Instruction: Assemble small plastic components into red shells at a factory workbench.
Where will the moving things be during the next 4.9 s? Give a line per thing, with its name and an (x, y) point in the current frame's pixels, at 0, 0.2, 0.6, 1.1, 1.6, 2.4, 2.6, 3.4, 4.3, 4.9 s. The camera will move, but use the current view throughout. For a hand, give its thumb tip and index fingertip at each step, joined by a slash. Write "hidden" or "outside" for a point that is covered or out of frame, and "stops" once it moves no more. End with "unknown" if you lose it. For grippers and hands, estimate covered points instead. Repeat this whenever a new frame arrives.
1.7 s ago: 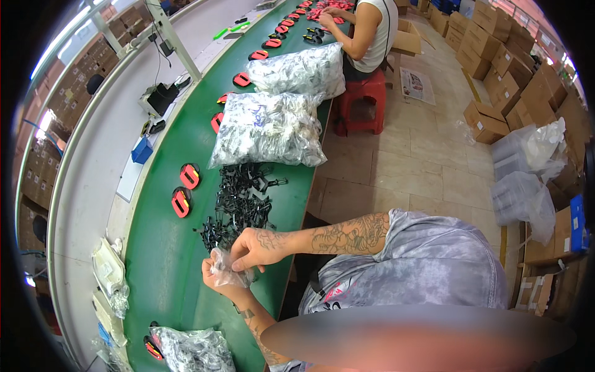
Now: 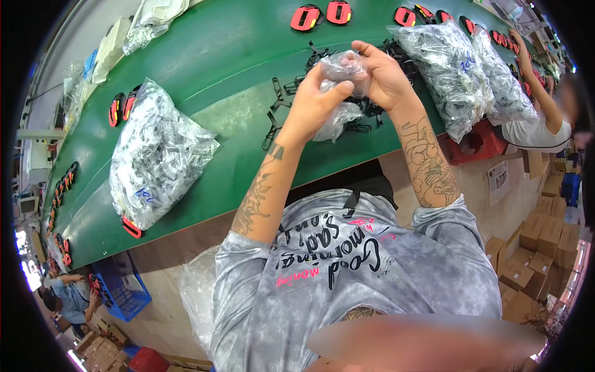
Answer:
crumpled clear plastic bags: (340, 88) (349, 85) (337, 75) (321, 63) (234, 93) (155, 235) hidden hidden hidden hidden
red and black mouse shell: (306, 18) (306, 18) (306, 18) (306, 18) (306, 18) (306, 18) (306, 18) (306, 18) (268, 26) (230, 143)
left hand: (345, 85)/(332, 69) (346, 83)/(338, 83) (344, 67)/(330, 71) (319, 40)/(314, 46) (233, 80)/(231, 71) (159, 238)/(154, 234) (202, 324)/(199, 326) (231, 328)/(234, 338) (277, 32)/(248, 31) (215, 157)/(211, 138)
right hand: (357, 58)/(354, 41) (364, 60)/(365, 46) (385, 63)/(386, 55) (402, 91)/(404, 85) (373, 119)/(373, 106) (258, 185)/(235, 171) (299, 148)/(286, 136) (317, 148)/(312, 141) (395, 147)/(393, 139) (289, 124)/(277, 119)

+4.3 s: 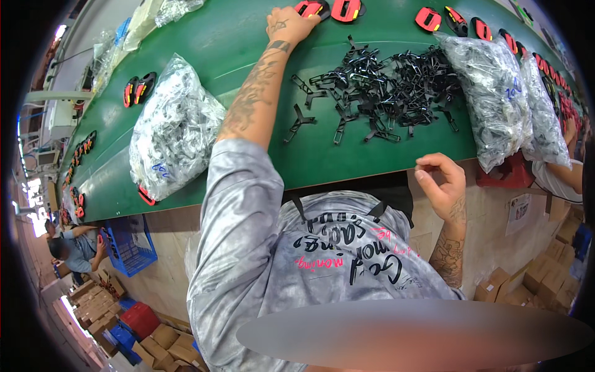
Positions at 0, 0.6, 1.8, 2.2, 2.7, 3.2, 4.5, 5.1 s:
red and black mouse shell: (311, 10) (252, 130) (350, 103) (350, 103) (346, 95) (341, 92) (243, 28) (243, 28)
red and black mouse shell: (347, 8) (347, 8) (347, 8) (347, 8) (347, 8) (347, 8) (309, 7) (272, 130)
black Y-shaped plastic piece: (298, 123) (303, 128) (352, 104) (352, 105) (349, 99) hidden hidden hidden
left hand: (320, 19)/(290, 13) (236, 143)/(235, 121) (331, 95)/(351, 80) (330, 95)/(349, 81) (332, 96)/(339, 75) (328, 95)/(334, 75) (324, 16)/(289, 9) (254, 141)/(251, 116)
right hand: (422, 169)/(422, 160) (318, 121)/(306, 113) (373, 90)/(368, 97) (366, 91)/(366, 94) (357, 96)/(391, 55) (334, 97)/(358, 65) (412, 133)/(412, 124) (320, 102)/(317, 96)

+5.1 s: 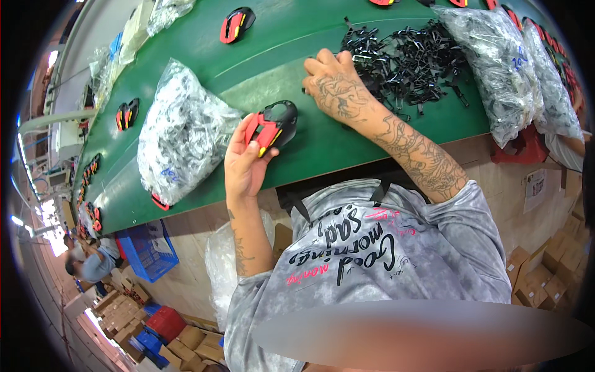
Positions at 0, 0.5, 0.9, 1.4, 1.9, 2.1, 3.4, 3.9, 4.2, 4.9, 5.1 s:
red and black mouse shell: (272, 126) (338, 75) (339, 74) (340, 75) (346, 84) (339, 86) (235, 31) stops
red and black mouse shell: (381, 2) (381, 2) (381, 2) (381, 2) (381, 2) (381, 2) (284, 58) (347, 88) (339, 89) (344, 62) (346, 63)
black Y-shaped plastic piece: (307, 88) (343, 79) (342, 76) (339, 70) hidden hidden hidden hidden hidden hidden hidden
black Y-shaped plastic piece: hidden hidden hidden hidden hidden hidden (335, 107) (341, 95) (334, 95) hidden hidden
left hand: (254, 140)/(250, 115) (330, 89)/(322, 59) (333, 86)/(328, 56) (322, 83)/(325, 60) (354, 116)/(336, 68) (346, 109)/(326, 69) (275, 78)/(269, 55) (338, 106)/(334, 71) (333, 103)/(332, 73) (317, 81)/(315, 55) (313, 84)/(319, 55)
right hand: (317, 91)/(314, 85) (359, 65)/(356, 71) (357, 62)/(363, 64) (332, 76)/(354, 43) (339, 67)/(357, 62) (330, 79)/(354, 68) (350, 110)/(341, 103) (354, 93)/(357, 92) (344, 90)/(349, 86) (325, 69)/(340, 33) (339, 75)/(342, 35)

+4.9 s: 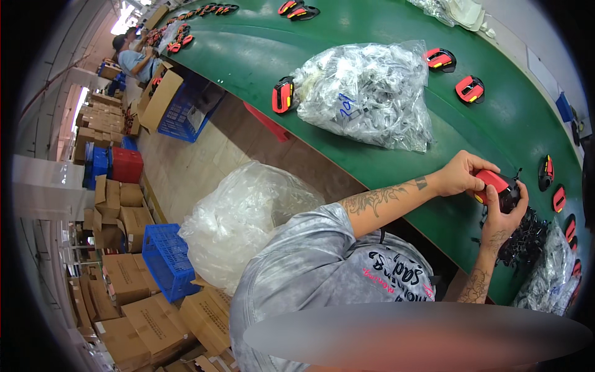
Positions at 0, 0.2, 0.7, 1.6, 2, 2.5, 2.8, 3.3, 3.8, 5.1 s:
red and black mouse shell: (496, 190) (497, 193) (494, 203) (486, 102) stops
red and black mouse shell: (546, 172) (546, 172) (546, 172) (525, 146) (515, 135) (462, 182) (475, 198) (474, 201) (472, 203) (432, 150)
black Y-shaped plastic piece: hidden hidden hidden (483, 244) (477, 239) (483, 243) (480, 229) (491, 220) (490, 211) hidden
left hand: (484, 187)/(496, 172) (487, 189)/(500, 176) (476, 208)/(497, 190) (545, 170)/(540, 140) (537, 141)/(531, 116) (476, 181)/(479, 170) (484, 199)/(491, 183) (479, 207)/(489, 188) (479, 210)/(491, 188) (468, 185)/(479, 173)
right hand: (493, 187)/(519, 180) (500, 202)/(518, 182) (503, 198)/(508, 194) (471, 268)/(482, 261) (469, 248)/(479, 241) (480, 243)/(487, 237) (484, 237)/(492, 217) (495, 224)/(499, 211) (494, 215)/(499, 203) (480, 211)/(501, 192)

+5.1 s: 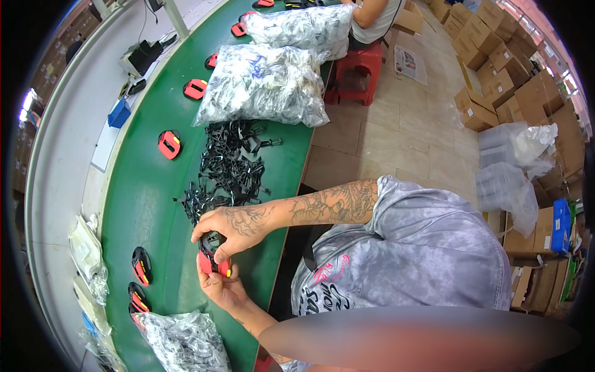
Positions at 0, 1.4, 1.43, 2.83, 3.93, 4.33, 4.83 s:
red and black mouse shell: (214, 256) (138, 248) stops
red and black mouse shell: (169, 144) hidden hidden (237, 247) (245, 241) (235, 245) (199, 240)
black Y-shaped plastic piece: hidden (245, 218) (245, 218) (246, 230) (256, 227) (241, 237) hidden
left hand: (210, 271)/(197, 252) (172, 145)/(161, 155) (167, 143)/(159, 155) (251, 249)/(237, 232) (259, 248)/(241, 234) (251, 252)/(234, 233) (211, 241)/(186, 239)
right hand: (221, 263)/(195, 238) (276, 206)/(269, 201) (275, 210)/(268, 205) (253, 228)/(236, 215) (258, 247)/(238, 214) (253, 244)/(228, 217) (243, 213)/(227, 193)

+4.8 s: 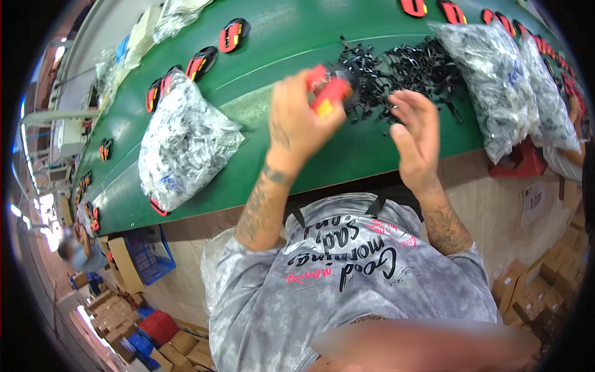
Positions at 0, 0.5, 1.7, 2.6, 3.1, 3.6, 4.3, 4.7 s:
red and black mouse shell: (330, 88) (242, 45) stops
small clear plastic bag: hidden hidden (329, 107) (336, 110) (235, 162) (224, 146) (334, 143) (267, 132)
small clear plastic bag: hidden hidden hidden hidden hidden (243, 127) (336, 91) (340, 75)
left hand: (330, 100)/(313, 72) (267, 73)/(263, 68) (290, 104)/(295, 120) (324, 138)/(335, 137) (229, 149)/(238, 145) (240, 140)/(237, 129) (325, 110)/(333, 120) (261, 116)/(270, 119)
right hand: (395, 125)/(403, 95) (427, 144)/(428, 136) (358, 93)/(358, 114) (357, 80)/(374, 92) (242, 162)/(240, 155) (247, 119)/(256, 120) (348, 92)/(357, 105) (338, 52)/(368, 70)

